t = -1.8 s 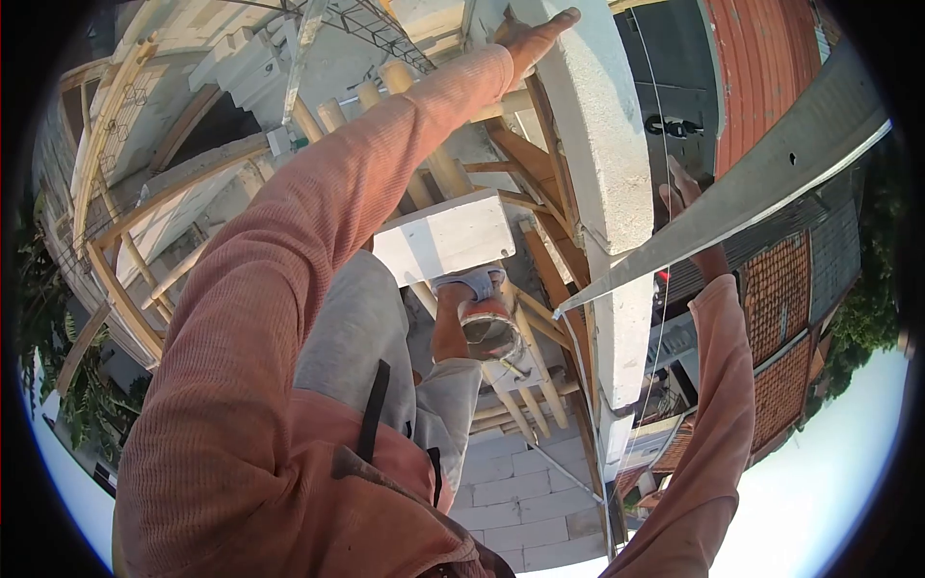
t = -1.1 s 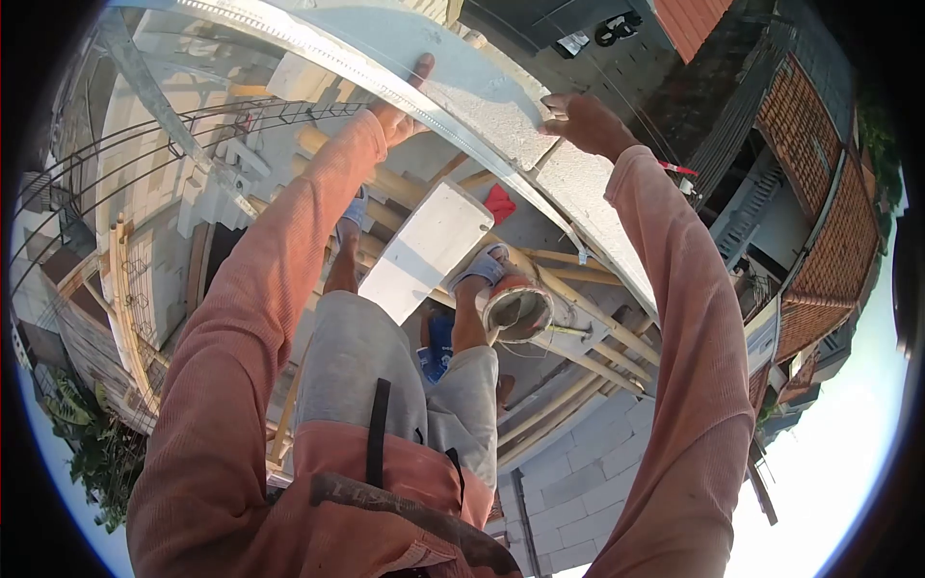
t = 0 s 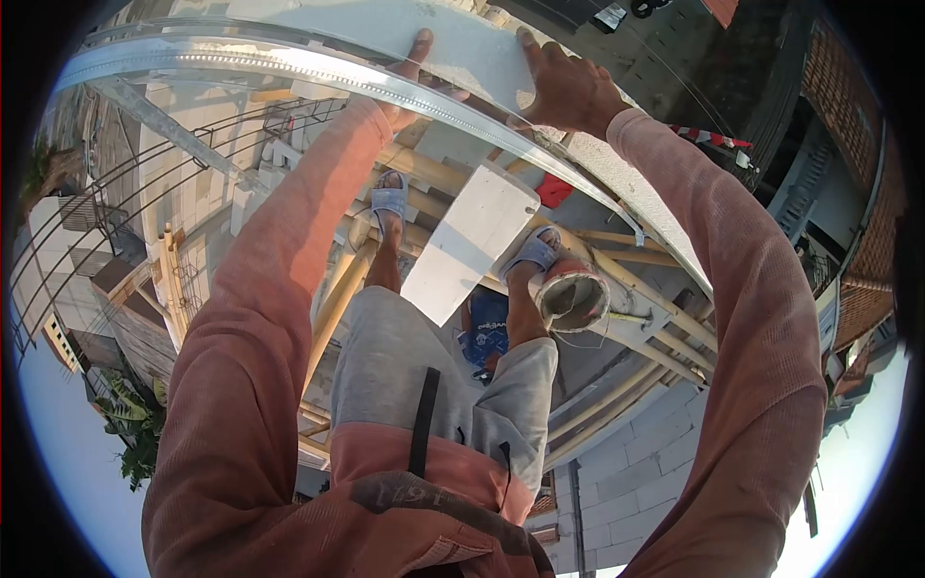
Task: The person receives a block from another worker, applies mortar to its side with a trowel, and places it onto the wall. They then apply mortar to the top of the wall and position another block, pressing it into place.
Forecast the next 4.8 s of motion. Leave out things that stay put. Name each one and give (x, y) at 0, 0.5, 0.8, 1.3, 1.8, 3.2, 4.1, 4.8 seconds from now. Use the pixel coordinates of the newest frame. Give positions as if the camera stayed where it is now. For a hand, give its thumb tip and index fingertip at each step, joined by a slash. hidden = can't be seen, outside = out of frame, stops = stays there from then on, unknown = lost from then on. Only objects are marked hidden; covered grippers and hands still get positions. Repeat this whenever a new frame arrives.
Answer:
white concrete block: (412, 36) (402, 32) (404, 31) (410, 31) (404, 27) (409, 25) (395, 17) (389, 12)
left hand: (431, 41)/(429, 44) (437, 29)/(437, 45) (430, 31)/(441, 49) (432, 32)/(446, 58) (426, 28)/(446, 57) (434, 34)/(441, 67) (402, 34)/(411, 57) (213, 30)/(239, 21)
right hand: (521, 121)/(528, 34) (525, 114)/(537, 31) (519, 122)/(534, 37) (536, 114)/(531, 35) (541, 117)/(531, 33) (532, 86)/(541, 63) (538, 112)/(532, 33) (533, 122)/(521, 22)

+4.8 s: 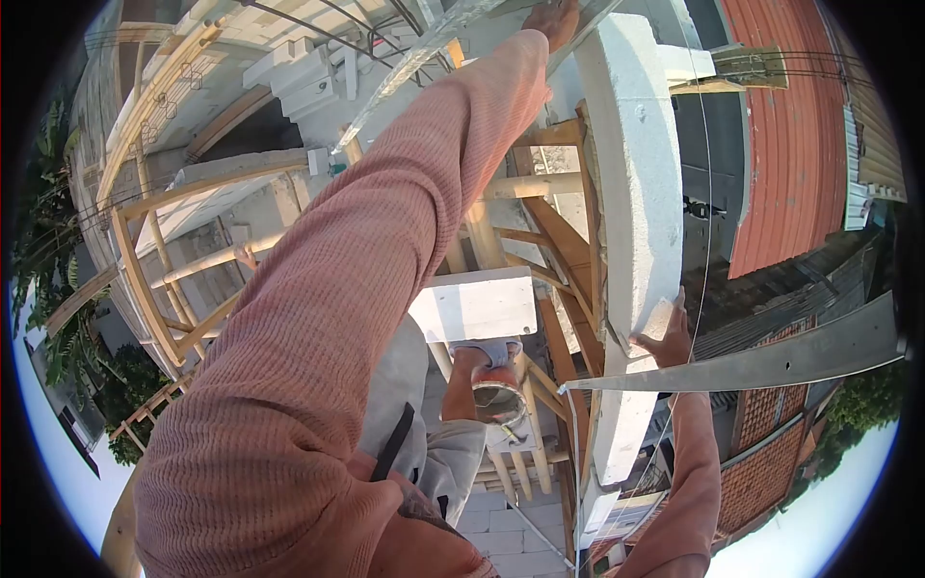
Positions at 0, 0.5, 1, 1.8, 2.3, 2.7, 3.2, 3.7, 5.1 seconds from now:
white concrete block: (640, 173) (638, 202) (635, 233) (651, 253) stops

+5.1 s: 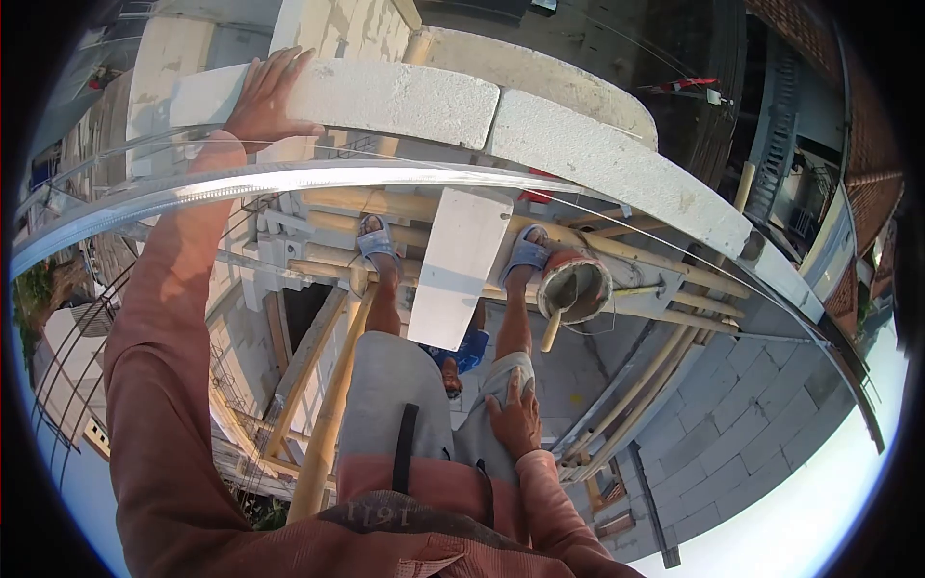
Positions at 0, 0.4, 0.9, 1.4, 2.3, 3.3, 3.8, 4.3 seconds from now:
mortar trowel with wooden handle: (558, 312) (558, 312) (558, 312) (558, 312) (567, 308) (531, 300) (524, 344) (524, 312)
right hand: (490, 400)/(520, 368) (494, 399)/(524, 367) (493, 399)/(524, 368) (492, 402)/(524, 371) (559, 343)/(566, 342) (512, 330)/(534, 327) (507, 367)/(522, 362) (525, 344)/(505, 342)

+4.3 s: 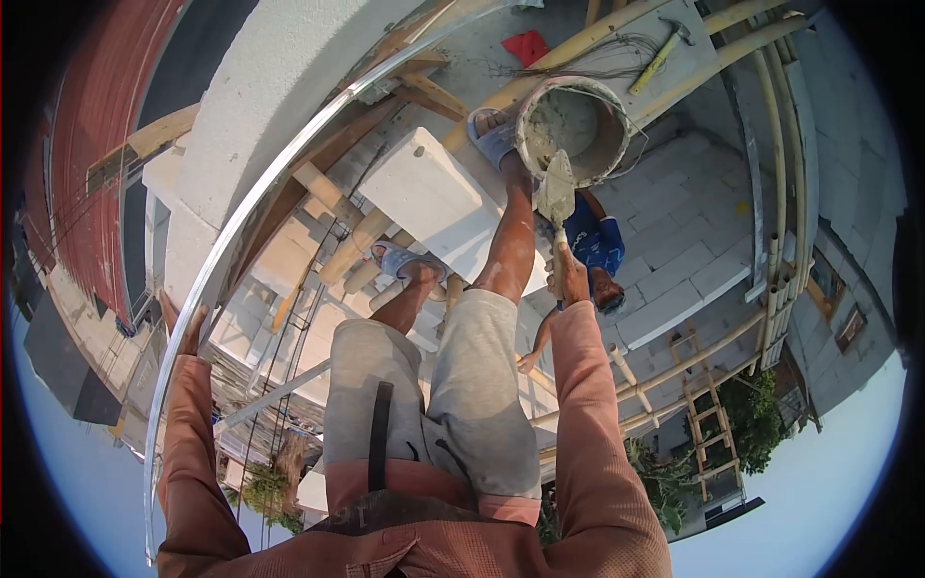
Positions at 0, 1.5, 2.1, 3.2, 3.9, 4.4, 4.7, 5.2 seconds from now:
mortar trowel with wooden handle: (558, 199) (249, 345) (248, 324) (258, 290) (300, 229) (351, 182) (429, 163) (247, 173)
right hand: (566, 244)/(551, 255) (245, 374)/(268, 370) (247, 357)/(269, 351) (263, 332)/(288, 326) (310, 275)/(340, 277) (378, 238)/(394, 216) (477, 241)/(489, 211) (295, 215)/(236, 209)

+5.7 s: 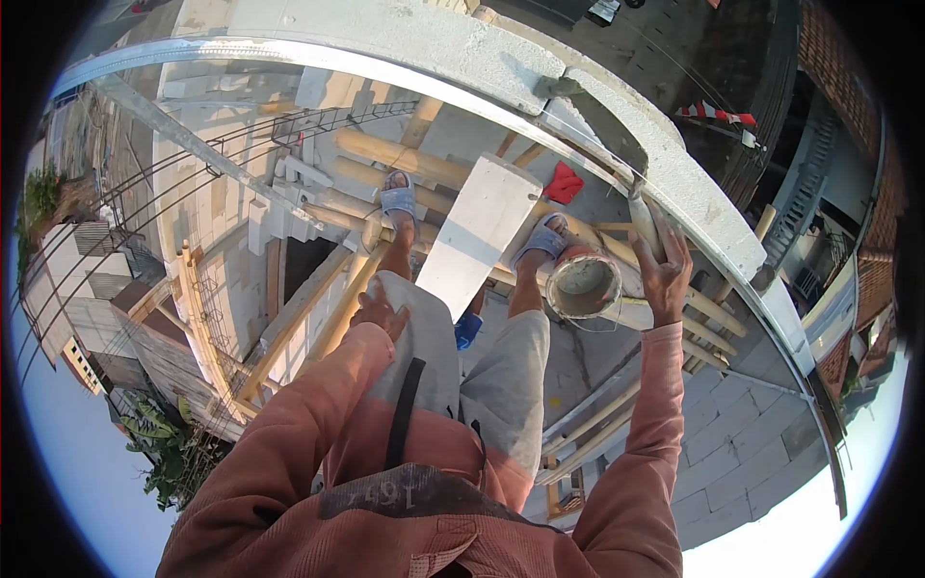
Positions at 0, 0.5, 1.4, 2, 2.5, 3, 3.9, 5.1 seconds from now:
mortar trowel with wooden handle: (610, 140) (603, 129) (651, 221) (557, 312) (558, 327) (423, 172) (504, 141) (547, 184)
left hand: (406, 310)/(372, 277) (409, 309)/(374, 276) (409, 307)/(376, 269) (406, 305)/(376, 262) (399, 294)/(369, 255) (400, 303)/(371, 278) (395, 306)/(365, 283) (393, 304)/(363, 280)
right hand: (637, 234)/(654, 208) (665, 187)/(657, 207) (657, 295)/(637, 295) (536, 336)/(550, 331) (524, 383)/(545, 374) (460, 256)/(469, 230) (507, 222)/(529, 194) (530, 264)/(552, 240)

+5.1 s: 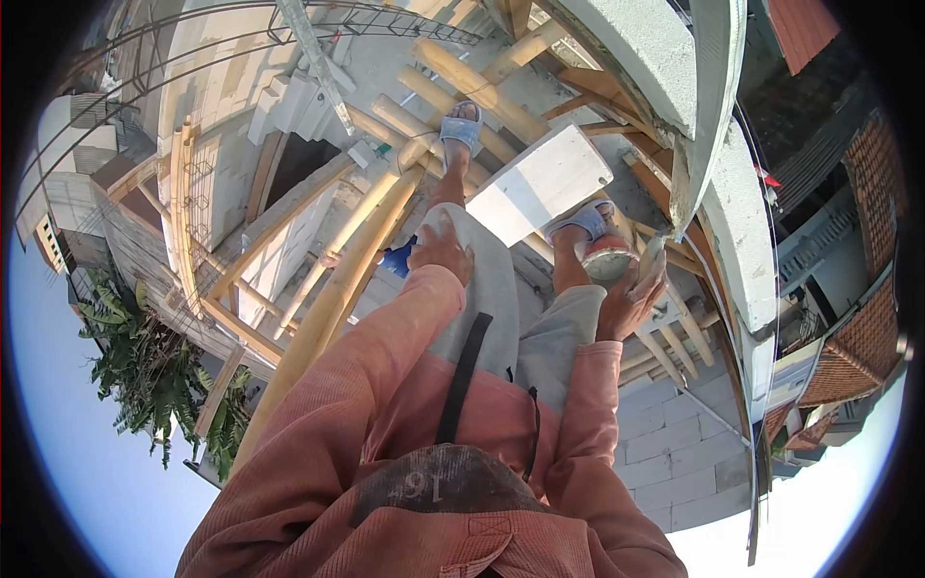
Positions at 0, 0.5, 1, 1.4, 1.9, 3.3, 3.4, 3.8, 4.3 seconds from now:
mortar trowel with wooden handle: (678, 202) (626, 244) (829, 340) hidden (780, 59) (760, 144) (774, 147) (788, 162) (840, 100)
left hand: (469, 250)/(438, 213) (467, 115)/(426, 95) outside (601, 2)/outside outside outside unknown
right hand: (635, 263)/(663, 251) (612, 330)/(643, 310) (754, 433)/(775, 403) (871, 308)/(865, 283) (837, 160)/(814, 145) (796, 170)/(793, 185) (810, 181)/(804, 192) (818, 176)/(812, 194) (818, 104)/(802, 96)

